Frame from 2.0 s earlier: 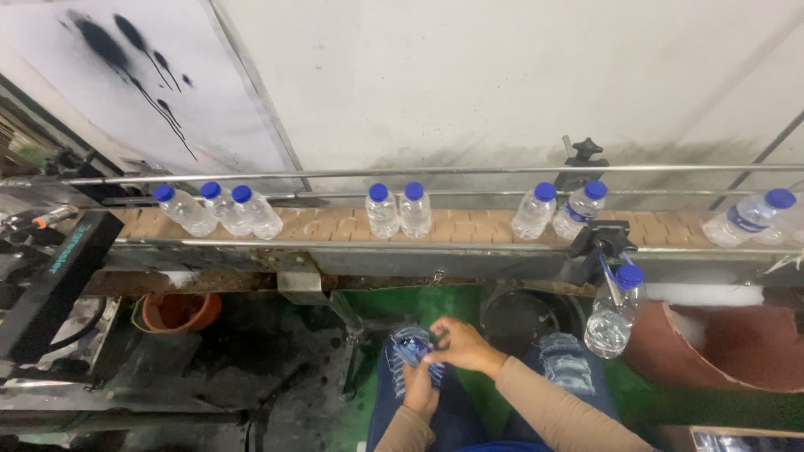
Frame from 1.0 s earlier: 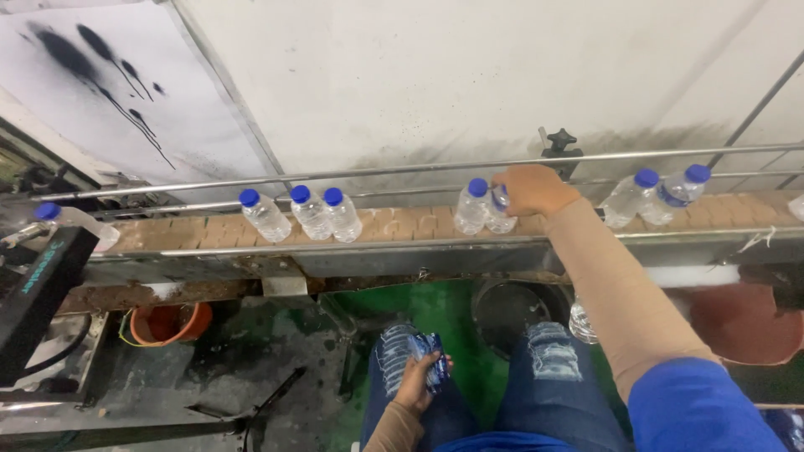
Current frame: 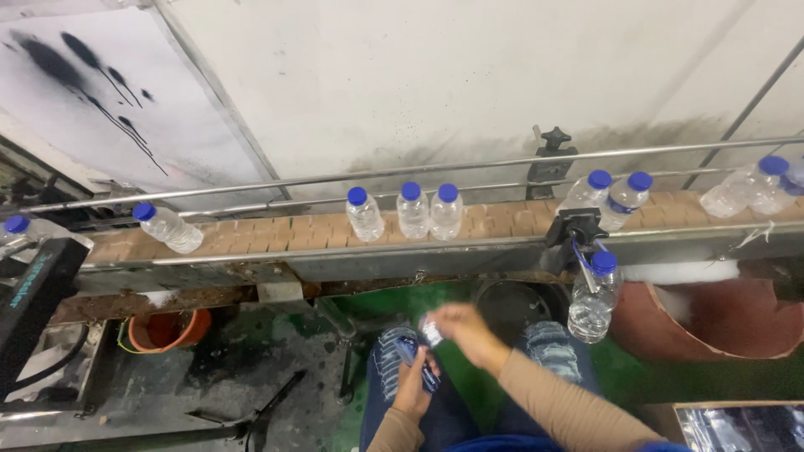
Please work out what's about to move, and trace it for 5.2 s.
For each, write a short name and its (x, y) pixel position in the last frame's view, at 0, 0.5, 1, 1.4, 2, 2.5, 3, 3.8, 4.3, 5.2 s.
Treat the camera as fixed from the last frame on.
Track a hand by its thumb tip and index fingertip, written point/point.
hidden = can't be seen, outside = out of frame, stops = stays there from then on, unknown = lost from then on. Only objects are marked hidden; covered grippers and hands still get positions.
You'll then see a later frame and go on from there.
blue label sleeve: (431, 330) (500, 200) (759, 191) (759, 191) (759, 191) (759, 191) (759, 191) hidden hidden hidden
blue label sleeve: hidden hidden hidden (429, 344) (616, 173) (649, 205) (712, 202) hidden hidden hidden
blue label sleeve: hidden hidden hidden hidden hidden hidden hidden (432, 354) (510, 182) (616, 207)
left hand: (421, 347)/(426, 344) (439, 357)/(437, 356) (439, 356)/(432, 347) (430, 356)/(424, 348) (434, 352)/(433, 366) (438, 362)/(439, 363) (441, 362)/(426, 357) (429, 356)/(416, 354) (432, 362)/(437, 351) (444, 361)/(430, 351)
right hand: (431, 319)/(429, 324) (503, 211)/(492, 188) (470, 274)/(473, 243) (437, 359)/(436, 351) (607, 189)/(609, 186) (654, 210)/(640, 187) (478, 327)/(480, 311) (436, 364)/(437, 357) (501, 194)/(504, 188) (509, 261)/(509, 256)

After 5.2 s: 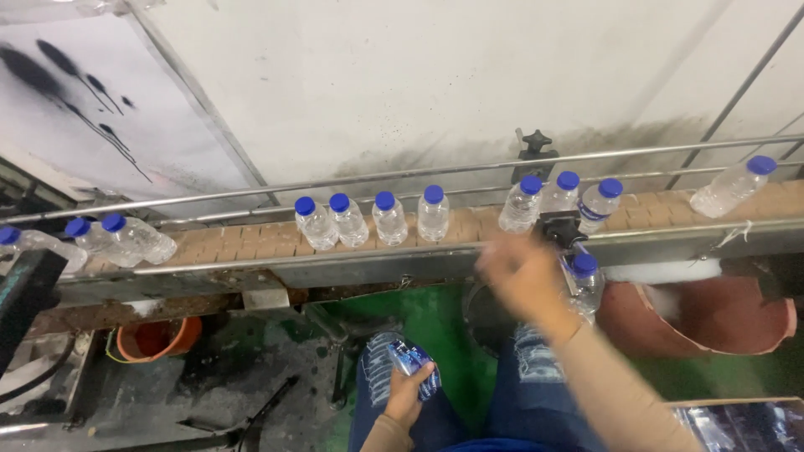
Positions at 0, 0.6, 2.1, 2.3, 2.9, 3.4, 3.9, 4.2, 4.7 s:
stack of blue label sleeves: (416, 368) (438, 374) (435, 385) (433, 383) (452, 382) (444, 378) (424, 371) (420, 371) (423, 361)
blue label sleeve: hidden (491, 330) (788, 179) (788, 179) (788, 179) hidden hidden hidden hidden
blue label sleeve: hidden hidden hidden (464, 373) (462, 184) (503, 207) (588, 200) stops
left hand: (432, 364)/(418, 354) (447, 362)/(448, 361) (455, 379)/(452, 371) (446, 374)/(447, 368) (462, 383)/(467, 377) (460, 377)/(454, 371) (445, 366)/(440, 360) (438, 364)/(430, 361) (441, 353)/(431, 344)
right hand: (491, 264)/(491, 259) (475, 332)/(475, 332) (446, 388)/(449, 370) (455, 379)/(459, 377) (451, 196)/(449, 188) (490, 233)/(488, 183) (433, 377)/(434, 347) (436, 378)/(441, 356) (448, 357)/(451, 349)

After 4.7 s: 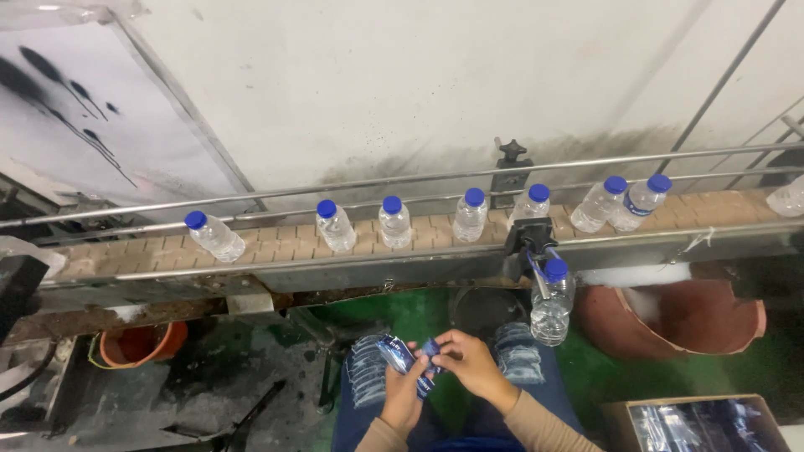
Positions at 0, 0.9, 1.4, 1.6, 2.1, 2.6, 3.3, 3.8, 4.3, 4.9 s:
stack of blue label sleeves: (407, 363) (447, 392) (431, 356) (425, 366) (446, 377) (440, 380) (422, 362) (391, 362) (415, 374) (421, 374)
blue label sleeve: (430, 349) (575, 197) (671, 202) (671, 202) (671, 202) (671, 202) hidden hidden hidden hidden
blue label sleeve: hidden hidden hidden (490, 335) (607, 204) (631, 182) (771, 167) (771, 167) (771, 167) hidden
blue label sleeve: hidden hidden hidden hidden hidden hidden hidden (415, 344) (494, 191) (550, 200)
left hand: (424, 355)/(415, 345) (458, 392)/(467, 399) (448, 357)/(440, 346) (441, 357)/(443, 355) (466, 369)/(466, 373) (447, 369)/(458, 366) (441, 362)/(429, 359) (413, 355)/(405, 348) (434, 359)/(431, 360) (434, 368)/(438, 365)
right hand: (430, 359)/(434, 351) (572, 216)/(559, 192) (469, 335)/(471, 312) (447, 366)/(448, 358) (556, 234)/(553, 245) (614, 197)/(620, 193) (460, 335)/(454, 299) (423, 351)/(418, 318) (481, 206)/(487, 176) (522, 218)/(535, 200)

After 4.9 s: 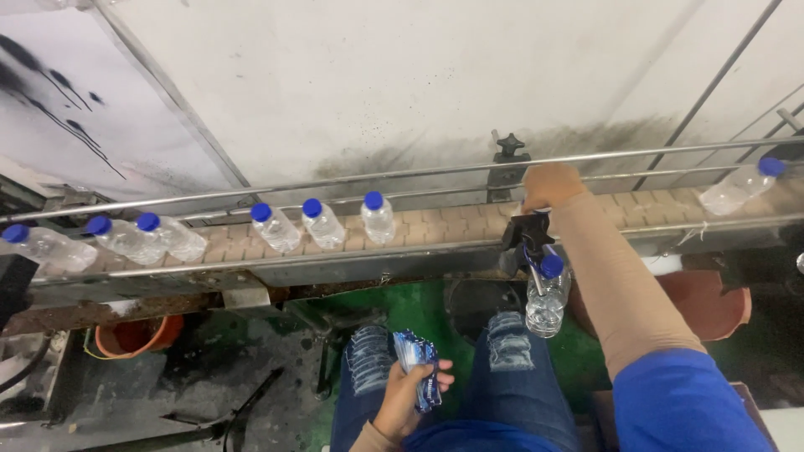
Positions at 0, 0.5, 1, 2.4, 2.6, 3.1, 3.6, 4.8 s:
stack of blue label sleeves: (420, 368) (404, 360) (396, 359) (395, 359) (387, 358) (418, 363) (418, 365) (426, 369)
blue label sleeve: (549, 198) (595, 205) (595, 205) (595, 205) hidden hidden hidden hidden
blue label sleeve: hidden (423, 342) (419, 335) (599, 205) (599, 205) (599, 205) (599, 205) hidden
blue label sleeve: hidden hidden hidden (406, 339) (413, 345) (470, 181) hidden (664, 200)
left hand: (432, 362)/(436, 358) (425, 351)/(421, 350) (412, 343)/(409, 342) (413, 352)/(413, 355) (412, 353)/(403, 354) (429, 370)/(430, 349) (432, 361)/(428, 355) (432, 357)/(440, 354)
right hand: (520, 214)/(533, 195) (430, 368)/(421, 330) (426, 319)/(424, 325) (414, 359)/(417, 357) (418, 354)/(420, 350) (463, 198)/(466, 191) (506, 215)/(521, 200) (503, 254)/(505, 254)

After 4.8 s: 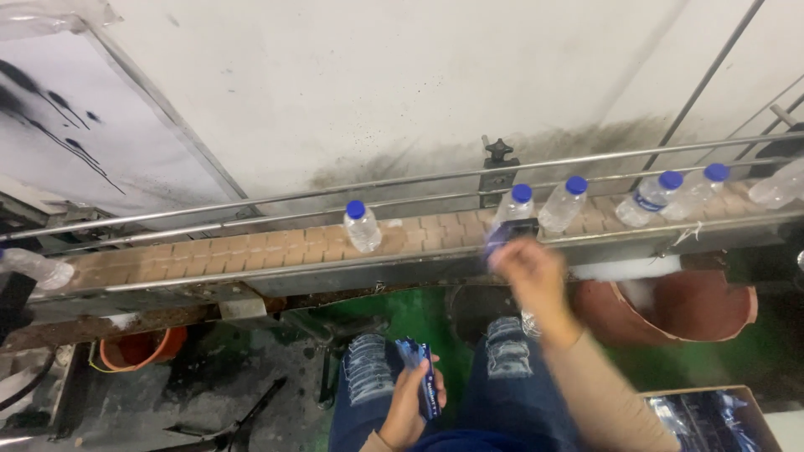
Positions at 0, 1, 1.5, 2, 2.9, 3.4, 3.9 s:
stack of blue label sleeves: (422, 375) (418, 376) (400, 371) (430, 389) (427, 395) (409, 393) (403, 388)
blue label sleeve: (496, 246) (644, 201) (644, 201) (644, 201) hidden hidden hidden
blue label sleeve: hidden hidden (425, 359) (455, 319) (381, 278) (386, 210) hidden
left hand: (427, 363)/(436, 360) (440, 369)/(437, 360) (431, 369)/(416, 369) (446, 385)/(449, 377) (447, 384)/(442, 402) (422, 378)/(436, 376) (406, 369)/(424, 347)
right hand: (492, 258)/(494, 258) (550, 222)/(553, 218) (428, 385)/(435, 373) (456, 330)/(453, 331) (383, 303)/(378, 285) (384, 219)/(370, 194) (413, 241)/(403, 192)

